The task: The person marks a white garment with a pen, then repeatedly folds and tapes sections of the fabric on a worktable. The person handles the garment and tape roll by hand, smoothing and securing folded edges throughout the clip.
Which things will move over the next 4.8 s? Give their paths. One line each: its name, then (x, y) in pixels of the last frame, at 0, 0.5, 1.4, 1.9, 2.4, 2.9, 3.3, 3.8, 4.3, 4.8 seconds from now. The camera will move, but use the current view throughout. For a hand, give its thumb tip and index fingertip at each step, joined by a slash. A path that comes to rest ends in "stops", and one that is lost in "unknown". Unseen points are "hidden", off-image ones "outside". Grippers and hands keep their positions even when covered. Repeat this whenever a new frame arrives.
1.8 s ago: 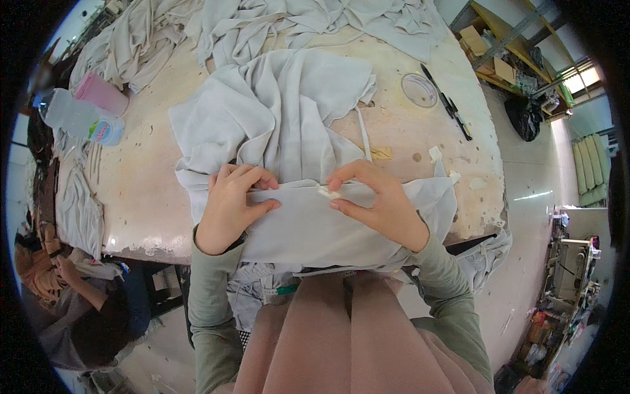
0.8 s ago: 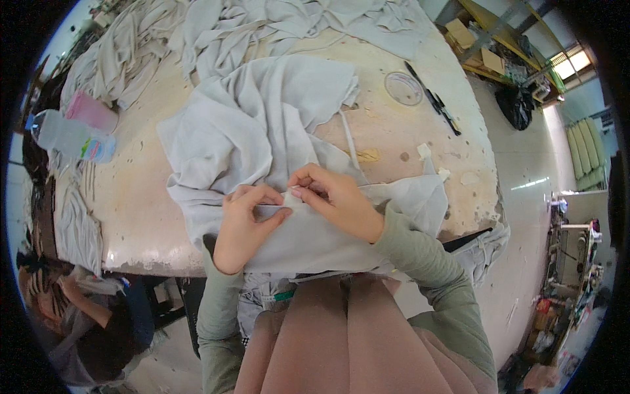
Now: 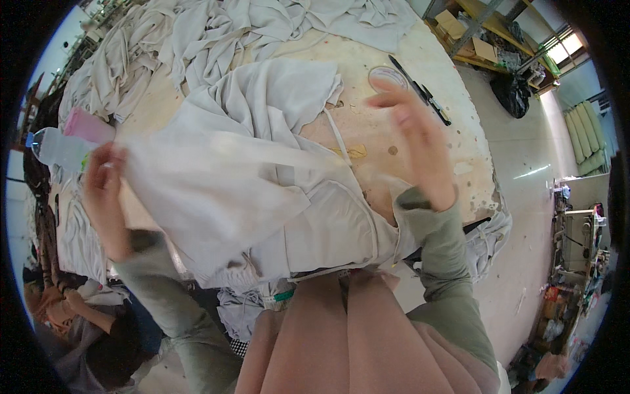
white garment: (261, 182) (269, 183) (256, 190) (241, 187) (250, 181) (252, 178) (253, 181) (249, 178) (228, 157) (242, 158)
left hand: (118, 164)/(117, 152) (258, 236)/(263, 222) (210, 296)/(213, 284) (208, 217)/(220, 219) (187, 218)/(198, 221) (196, 216)/(206, 221) (200, 216)/(210, 222) (196, 197)/(204, 206) (285, 118)/(286, 111) (188, 107)/(191, 101)
right hand: (383, 120)/(372, 107) (396, 177)/(396, 169) (526, 77)/(517, 71) (445, 89)/(435, 85) (453, 90)/(445, 86) (445, 90)/(446, 93) (446, 90)/(446, 94) (409, 100)/(407, 93) (314, 128)/(310, 117) (305, 158)/(300, 142)

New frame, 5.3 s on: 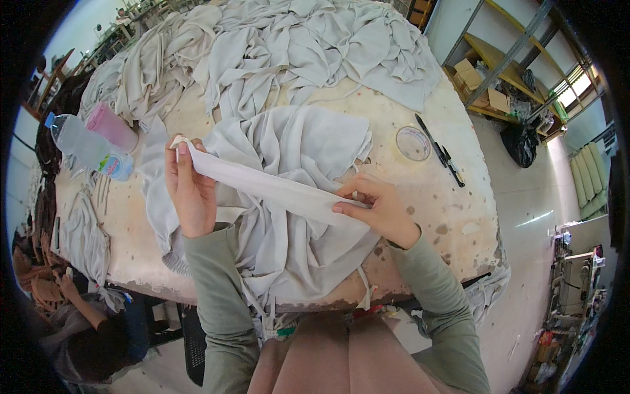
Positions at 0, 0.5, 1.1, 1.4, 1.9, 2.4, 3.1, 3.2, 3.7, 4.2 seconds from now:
white garment: (276, 205) (282, 204) (279, 206) (257, 206) (286, 216) (281, 240) (295, 208) (303, 211) (271, 207) (271, 207)
masking tape roll: (412, 144) (412, 144) (412, 144) (412, 144) (412, 144) (412, 144) (407, 139) (393, 153) (337, 192) (325, 182)
left hand: (178, 147)/(182, 137) (134, 165)/(140, 155) (145, 171)/(149, 159) (310, 183)/(310, 165) (277, 239)/(270, 227) (305, 274)/(305, 255) (305, 187)/(304, 170) (310, 188)/(308, 161) (351, 228)/(352, 197) (340, 213)/(338, 187)
right hand: (337, 207)/(339, 197) (353, 195)/(349, 192) (357, 187)/(357, 189) (350, 194)/(348, 193) (416, 187)/(399, 190) (484, 245)/(466, 249) (406, 154)/(406, 144) (410, 156)/(402, 149) (365, 188)/(363, 164) (360, 218)/(364, 211)

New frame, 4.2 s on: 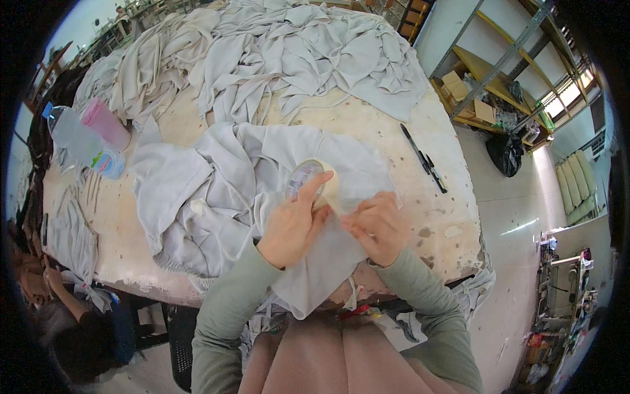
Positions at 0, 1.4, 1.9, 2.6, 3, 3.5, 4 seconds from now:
white garment: (258, 207) (272, 215) (276, 211) (281, 210) (279, 210) (285, 210) (287, 208)
masking tape roll: (313, 185) (416, 151) stops
small piece of masking tape: hidden (337, 196) (348, 191) (339, 207) (329, 207) (317, 205) (232, 174)
left hand: (328, 215)/(326, 190) (296, 201)/(303, 206) (307, 214)/(311, 211) (306, 208)/(315, 212) (319, 220)/(318, 219) (314, 211)/(308, 204) (231, 177)/(211, 165)
right hand: (346, 220)/(350, 213) (347, 204)/(349, 185) (347, 205)/(354, 187) (348, 212)/(349, 193) (332, 214)/(333, 200) (330, 204)/(320, 198) (379, 181)/(375, 182)

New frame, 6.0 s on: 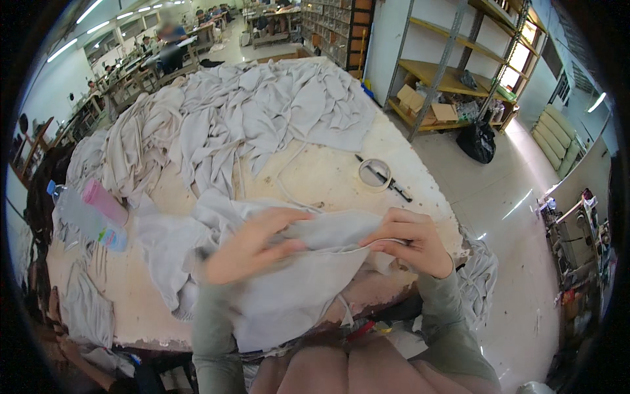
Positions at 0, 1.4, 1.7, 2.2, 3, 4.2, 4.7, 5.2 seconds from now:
white garment: (276, 271) (284, 269) (261, 257) (261, 257) (261, 257) (273, 265) (276, 264) (286, 260)
masking tape roll: (374, 174) (373, 177) (336, 206) (295, 231) (308, 239) (350, 190) stops
small piece of masking tape: hidden hidden hidden hidden (337, 163) (309, 244) (306, 241) (305, 239)
left hand: (304, 253)/(308, 226) (302, 256)/(300, 251) (278, 234)/(278, 216) (299, 252)/(296, 243) (308, 267)/(316, 262) (297, 248)/(296, 244) (305, 255)/(300, 247) (303, 252)/(295, 244)
right hand: (376, 251)/(370, 242) (378, 201)/(380, 194) (363, 197)/(349, 196) (314, 231)/(308, 218) (336, 200)/(339, 167) (312, 250)/(313, 241) (311, 238)/(310, 234) (309, 237)/(308, 233)

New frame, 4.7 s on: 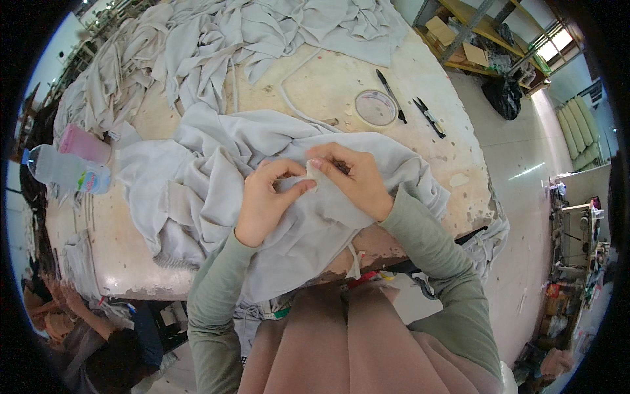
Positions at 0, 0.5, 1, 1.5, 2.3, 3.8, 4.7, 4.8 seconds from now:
white garment: (271, 199) (284, 196) (272, 201) (262, 191) (267, 195) (251, 196) (264, 192) (263, 191)
small piece of masking tape: (312, 168) (312, 166) (224, 146) (156, 144) hidden hidden hidden hidden
left hand: (310, 187)/(304, 176) (308, 183)/(299, 172) (228, 148)/(223, 139) (152, 151)/(148, 145) (210, 147)/(215, 147) (275, 166)/(272, 141) (171, 143)/(181, 152) (175, 143)/(183, 152)
right hand: (319, 166)/(319, 160) (318, 165)/(316, 158) (339, 153)/(340, 148) (362, 153)/(361, 146) (354, 158)/(350, 152) (324, 179)/(323, 175) (383, 123)/(376, 132) (386, 118)/(382, 133)

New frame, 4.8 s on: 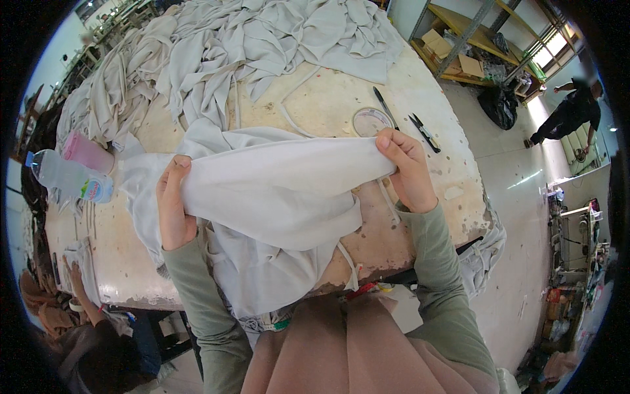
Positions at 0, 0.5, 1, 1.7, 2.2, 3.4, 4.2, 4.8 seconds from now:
white garment: (266, 207) (267, 207) (247, 212) (248, 209) (236, 206) (236, 206) (246, 208) (246, 205)
masking tape roll: (372, 123) (372, 123) (372, 123) (372, 126) (324, 187) (331, 200) (390, 128) (390, 128)
small piece of masking tape: hidden hidden hidden hidden hidden (367, 147) (310, 136) (313, 188)
left hand: (180, 158)/(188, 167) (183, 161)/(189, 165) (300, 196)/(296, 179) (285, 182)/(294, 180) (311, 206)/(315, 196) (328, 232)/(341, 222) (279, 192)/(279, 173) (292, 194)/(299, 193)
right hand: (382, 136)/(377, 151) (386, 133)/(382, 148) (355, 162)/(352, 172) (372, 141)/(369, 129) (347, 149)/(329, 156) (375, 124)/(376, 114) (320, 183)/(323, 131) (324, 190)/(318, 173)

